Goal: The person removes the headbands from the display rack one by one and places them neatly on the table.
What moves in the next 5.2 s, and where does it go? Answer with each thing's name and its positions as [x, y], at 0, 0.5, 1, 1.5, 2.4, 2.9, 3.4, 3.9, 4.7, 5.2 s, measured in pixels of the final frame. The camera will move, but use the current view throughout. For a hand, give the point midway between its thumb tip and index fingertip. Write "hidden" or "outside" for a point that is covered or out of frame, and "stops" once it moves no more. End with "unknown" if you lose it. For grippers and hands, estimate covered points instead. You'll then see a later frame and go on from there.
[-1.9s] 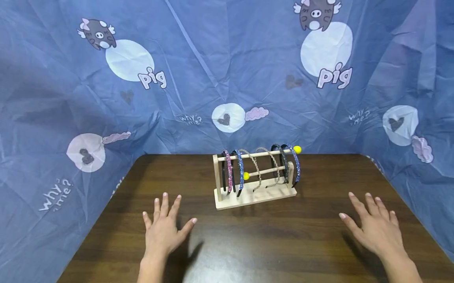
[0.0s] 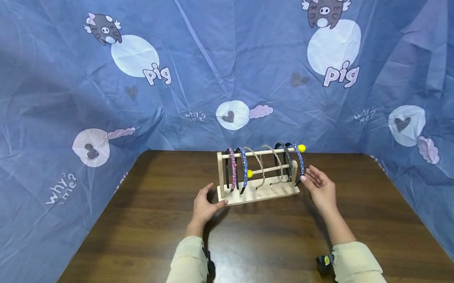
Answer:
blue glitter headband: [300, 156] [300, 156] [300, 155] [300, 147] [306, 128] [321, 123] [321, 142] [314, 149] [307, 155] [307, 159]
right hand: [300, 170] [297, 169] [297, 172] [297, 168] [303, 159] [311, 154] [311, 163] [309, 169] [304, 175] [302, 177]

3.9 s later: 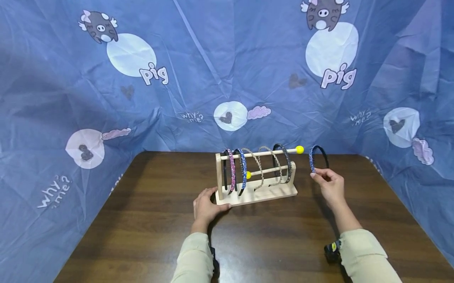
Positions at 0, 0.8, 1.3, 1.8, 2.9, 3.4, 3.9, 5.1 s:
blue glitter headband: [312, 150] [305, 156] [305, 160] stops
dark gray glitter headband: [287, 155] [287, 155] [287, 155] [287, 155] [287, 155] [287, 155] [287, 155] [295, 136]
right hand: [307, 170] [302, 176] [300, 178] [294, 182] [292, 177] [285, 177] [283, 180] [293, 166]

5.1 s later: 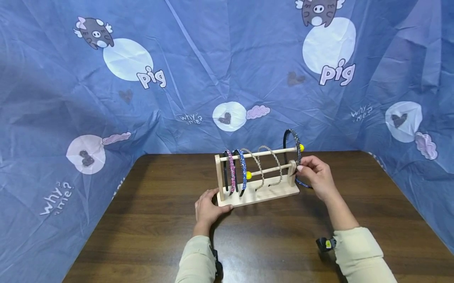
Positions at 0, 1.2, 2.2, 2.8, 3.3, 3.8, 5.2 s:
dark gray glitter headband: [294, 134] [316, 122] [334, 141] [346, 153] [344, 158] [345, 160] [345, 167]
right hand: [293, 165] [310, 154] [327, 168] [338, 174] [341, 178] [341, 177] [335, 173]

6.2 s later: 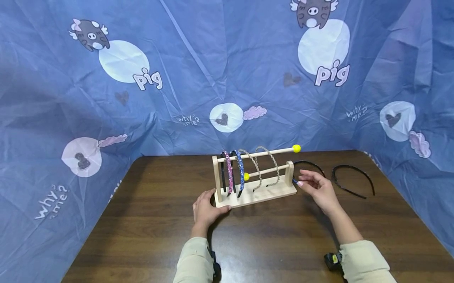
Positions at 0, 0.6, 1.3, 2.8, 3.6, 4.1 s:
beige braided headband: [271, 155] [271, 155] [270, 154] [292, 127] [311, 123] [320, 136]
right hand: [294, 175] [278, 177] [272, 178] [291, 158] [308, 156] [311, 168]

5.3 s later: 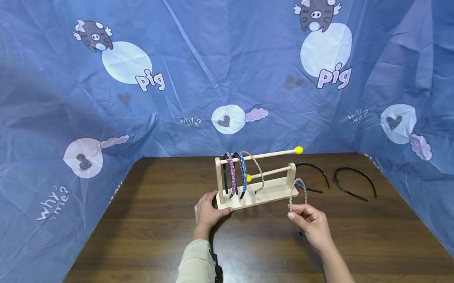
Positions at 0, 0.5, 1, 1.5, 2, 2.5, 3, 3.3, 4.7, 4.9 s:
beige braided headband: [297, 180] [279, 193] [266, 204] [258, 207] [257, 208] stops
beige braided headband: [254, 159] [254, 159] [254, 159] [254, 159] [254, 159] [254, 159] [254, 159] [254, 159] [261, 143] [264, 142]
right hand: [284, 208] [267, 221] [262, 231] [256, 233] [257, 234] [258, 213] [262, 189] [260, 184] [266, 172] [268, 170]

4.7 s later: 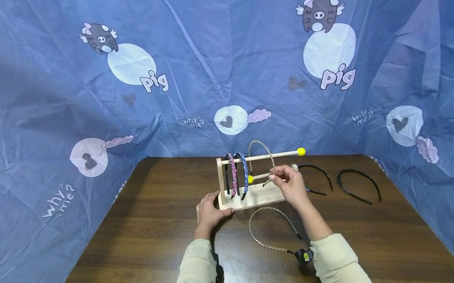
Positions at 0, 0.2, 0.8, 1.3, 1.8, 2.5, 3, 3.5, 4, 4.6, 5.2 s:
beige braided headband: [263, 144] [267, 143] [282, 133] [295, 128] [309, 125] [318, 131] [322, 143] [336, 153] [341, 168] [317, 181] [306, 190]
right hand: [267, 173] [269, 171] [282, 166] [293, 163] [304, 161] [311, 167] [315, 179] [323, 190] [320, 199] [308, 210] [302, 219]

